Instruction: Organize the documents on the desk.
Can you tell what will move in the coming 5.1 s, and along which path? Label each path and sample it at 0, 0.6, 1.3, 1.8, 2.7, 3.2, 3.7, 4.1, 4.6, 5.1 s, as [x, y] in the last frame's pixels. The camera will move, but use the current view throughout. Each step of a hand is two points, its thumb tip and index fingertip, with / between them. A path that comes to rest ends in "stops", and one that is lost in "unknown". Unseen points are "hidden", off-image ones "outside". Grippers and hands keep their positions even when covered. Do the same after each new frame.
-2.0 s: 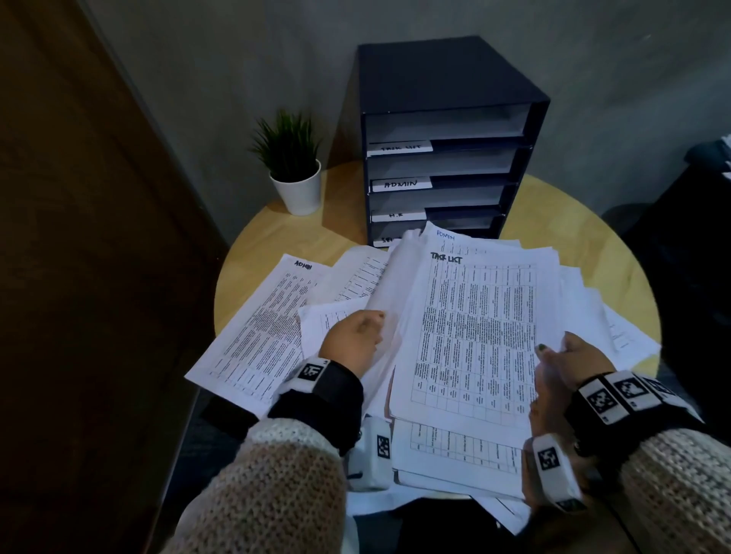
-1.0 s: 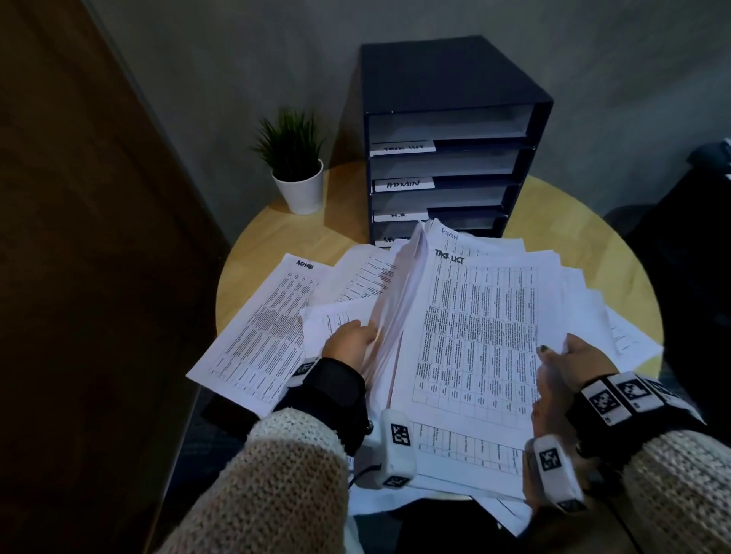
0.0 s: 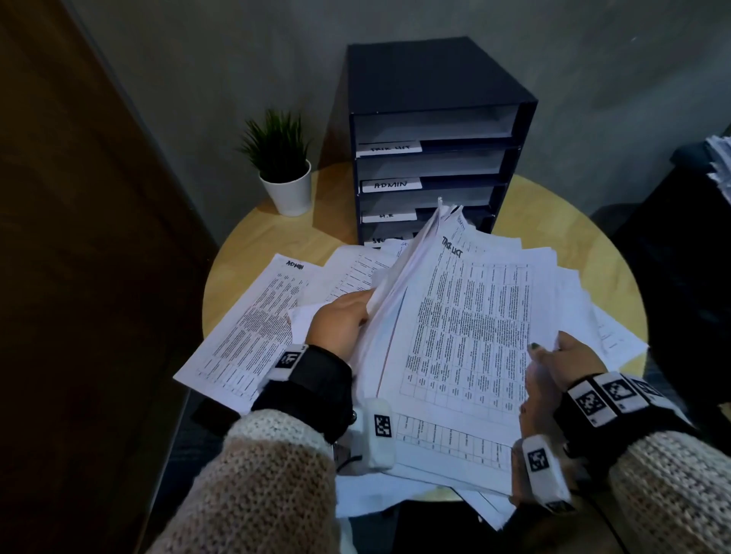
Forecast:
stack of Task List papers: [468, 343] [469, 343] [478, 344] [477, 348] [515, 323] [484, 347] [465, 345] [448, 348] [455, 349] [459, 351]
bunch of mixed printed papers: [391, 303] [362, 320] [364, 337] [364, 337] [364, 337] [364, 337] [364, 337] [361, 311] [375, 303] [378, 301]
printed sheet headed Admin: hidden hidden [337, 294] [293, 204] [352, 296] [400, 301] hidden hidden hidden hidden
left hand: [359, 316]/[380, 294] [352, 289]/[348, 297] [320, 315]/[312, 318] [213, 216]/[228, 229] [285, 300]/[282, 296] [392, 342]/[383, 319] [332, 328]/[327, 328] [348, 324]/[340, 317] [369, 306]/[389, 308] [363, 330]/[368, 326]
right hand: [532, 346]/[544, 359] [537, 344]/[555, 357] [547, 345]/[566, 359] [545, 347]/[558, 362] [578, 341]/[569, 338] [549, 347]/[563, 363] [533, 342]/[534, 348] [514, 346]/[514, 335] [522, 344]/[530, 341] [524, 349]/[540, 353]

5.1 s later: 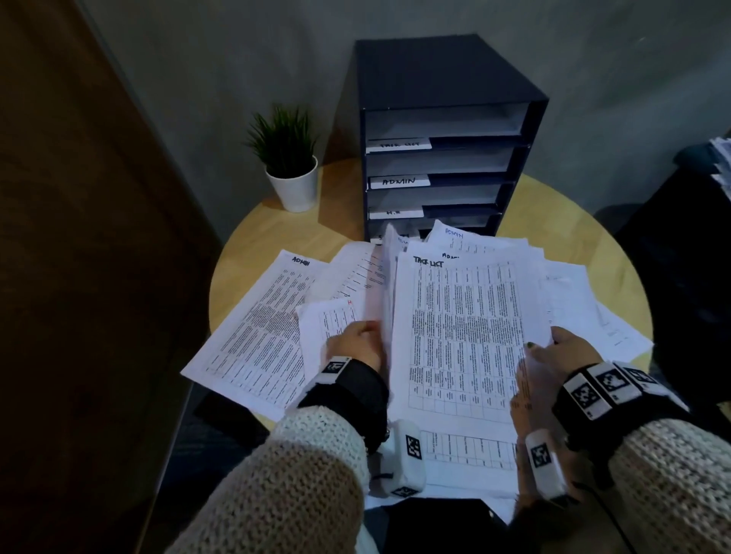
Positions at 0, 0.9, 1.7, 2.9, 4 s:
stack of Task List papers: [465, 348] [467, 345] [460, 389] [510, 345] [479, 349]
bunch of mixed printed papers: [388, 297] [391, 307] [396, 357] stops
printed sheet headed Admin: hidden [365, 250] [427, 298] [349, 310] hidden
left hand: [371, 326]/[376, 322] [340, 270]/[344, 270] [336, 296]/[344, 298] [250, 302]/[246, 284] [342, 316]/[340, 318]
right hand: [531, 346]/[546, 350] [535, 344]/[542, 344] [536, 345]/[548, 339] [574, 344]/[563, 327] [543, 345]/[540, 338]

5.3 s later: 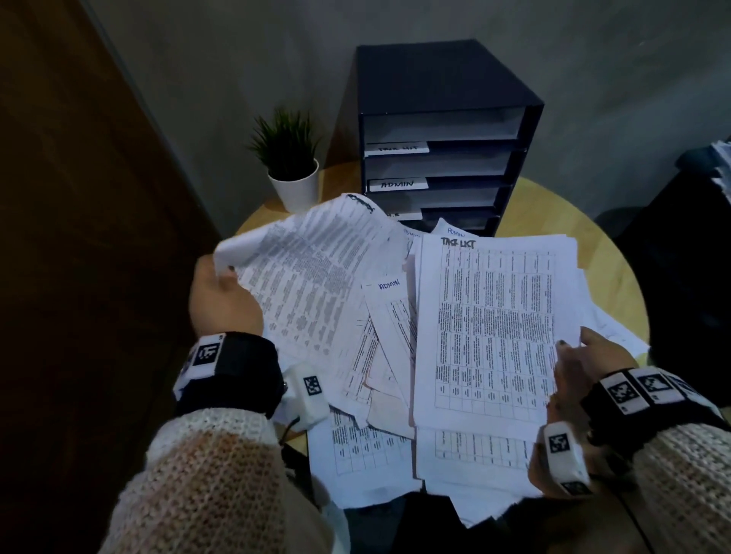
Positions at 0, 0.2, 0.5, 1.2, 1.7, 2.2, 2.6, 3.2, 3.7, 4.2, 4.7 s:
stack of Task List papers: [493, 343] [496, 338] [495, 343] [524, 336] [519, 334] [510, 333] [492, 347] [482, 354] [483, 353] [493, 345] [512, 331]
printed sheet headed H.R. Admin: [311, 286] [318, 274] [353, 328] [403, 315] [295, 218] [369, 304] [411, 340] [404, 366] stops
printed sheets with red HR heading: hidden hidden hidden hidden hidden hidden [328, 331] [328, 331] [333, 320] [351, 241] [361, 189]
left hand: [220, 268]/[230, 262] [233, 256]/[242, 253] [293, 328]/[284, 315] [342, 324]/[337, 315] [225, 247]/[219, 222] [308, 301]/[298, 274] [377, 333]/[377, 286] [300, 314]/[293, 302] [304, 288]/[301, 289] [299, 165]/[308, 166] [208, 61]/[199, 55]
right hand: [560, 345]/[558, 344] [558, 345]/[562, 332] [560, 346]/[561, 345] [581, 343]/[575, 337] [578, 338]/[574, 328] [563, 315]/[562, 324] [563, 343]/[571, 345] [543, 350]/[550, 351] [543, 348]/[550, 349] [554, 340]/[577, 330] [573, 338]/[571, 320]

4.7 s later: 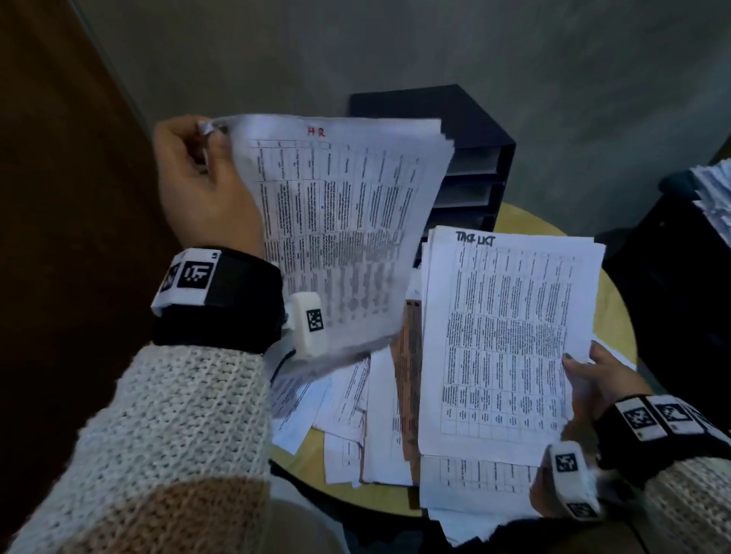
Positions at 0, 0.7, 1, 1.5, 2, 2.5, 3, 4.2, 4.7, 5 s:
stack of Task List papers: [503, 354] [493, 365] [485, 365] [473, 368] [469, 373] [470, 372] [470, 371] [479, 365] [519, 334] [443, 351]
printed sheets with red HR heading: [337, 234] [360, 374] [366, 339] [379, 349] [435, 411] stops
single sheet headed Task List: hidden hidden hidden [351, 301] [351, 301] [351, 301] [351, 311] [320, 195] [411, 311] [440, 343]
left hand: [212, 133]/[205, 129] [313, 366]/[314, 367] [339, 327]/[342, 324] [368, 356]/[380, 342] [338, 330]/[341, 337] [365, 343]/[349, 344] [359, 343]/[375, 348] [246, 201]/[256, 196] [339, 294]/[345, 297] [376, 332]/[361, 315]
right hand: [560, 359]/[557, 342] [550, 364]/[549, 346] [538, 349]/[534, 357] [522, 358]/[532, 357] [523, 372]/[531, 368] [521, 375]/[523, 365] [521, 378]/[522, 368] [542, 365]/[549, 352] [536, 345]/[550, 329] [518, 341]/[508, 326]

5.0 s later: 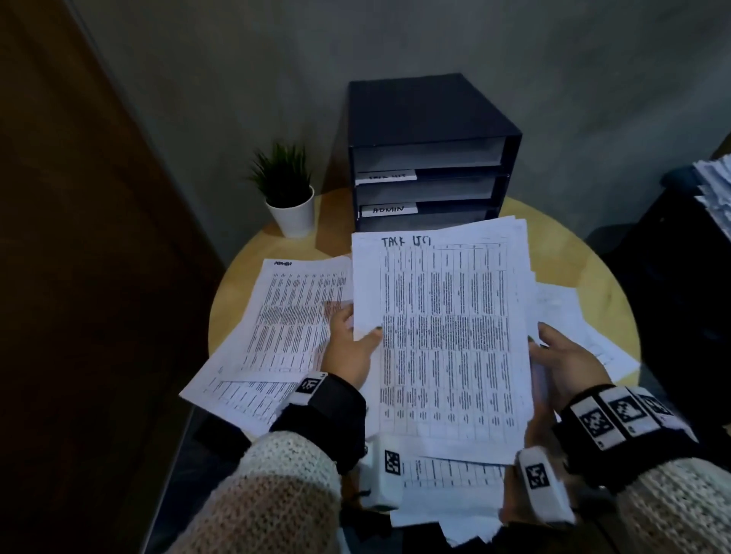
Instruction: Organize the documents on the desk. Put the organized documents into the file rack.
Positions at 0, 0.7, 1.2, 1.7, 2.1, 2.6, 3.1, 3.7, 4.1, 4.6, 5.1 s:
stack of Task List papers: [445, 348] [423, 299] [444, 310] [461, 317] [464, 300] [452, 314] [452, 322] [461, 298] [460, 261] [445, 255] [437, 202]
single sheet headed Task List: [443, 340] [408, 281] [420, 307] [431, 317] [429, 295] [425, 311] [423, 319] [447, 275] [453, 232] [441, 236] [434, 176]
left hand: [376, 328]/[361, 311] [349, 319]/[341, 306] [341, 335]/[335, 319] [361, 319]/[343, 298] [354, 311]/[343, 289] [359, 321]/[351, 299] [344, 330]/[344, 305] [341, 241]/[332, 237] [375, 237]/[382, 241] [373, 244]/[382, 251] [376, 222]/[383, 236]
right hand: [522, 338]/[512, 322] [520, 324]/[523, 317] [535, 278]/[535, 263] [576, 321]/[597, 273] [541, 324]/[558, 316] [528, 334]/[540, 320] [555, 296]/[575, 257] [557, 287]/[556, 297] [529, 273]/[521, 278] [500, 286]/[496, 292] [500, 189]/[491, 202]

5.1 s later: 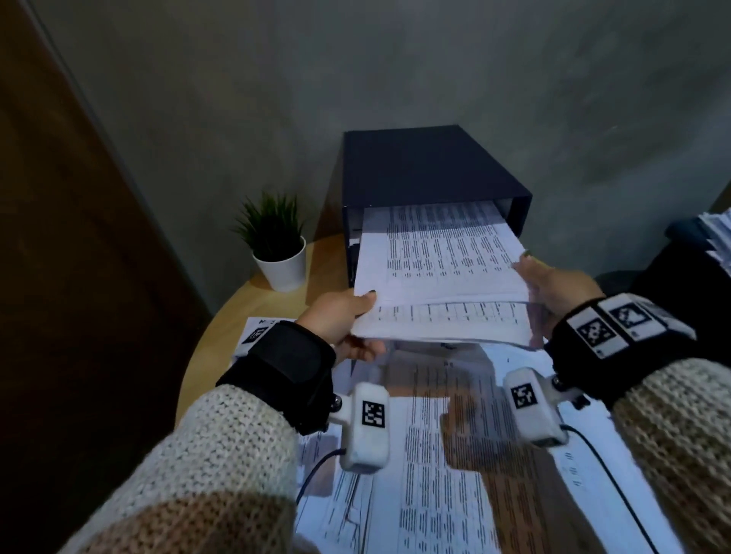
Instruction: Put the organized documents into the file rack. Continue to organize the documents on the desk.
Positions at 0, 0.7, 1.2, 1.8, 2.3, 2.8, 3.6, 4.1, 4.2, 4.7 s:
stack of Task List papers: [443, 272] [435, 221] [427, 215] stops
printed sheet headed H.R. Admin: hidden hidden hidden hidden [405, 488] [405, 488] [405, 488] [394, 483] [394, 482] [387, 494]
printed sheets with red HR heading: [440, 468] [440, 468] [440, 468] [440, 468] [466, 481] [494, 464] [490, 453] [493, 474] stops
left hand: [373, 294]/[381, 309] [381, 241]/[381, 241] [385, 236]/[380, 228] [381, 353]/[392, 350] [378, 461]/[372, 440] [421, 465]/[424, 453] [386, 448]/[402, 433] [379, 445]/[358, 430] [379, 444]/[359, 429] [340, 425]/[341, 407]
right hand: [513, 257]/[503, 271] [492, 231]/[493, 226] [491, 191]/[477, 203] [512, 343]/[499, 346] [546, 465]/[551, 440] [563, 448]/[587, 434] [551, 456]/[554, 458] [560, 465]/[592, 486] stops

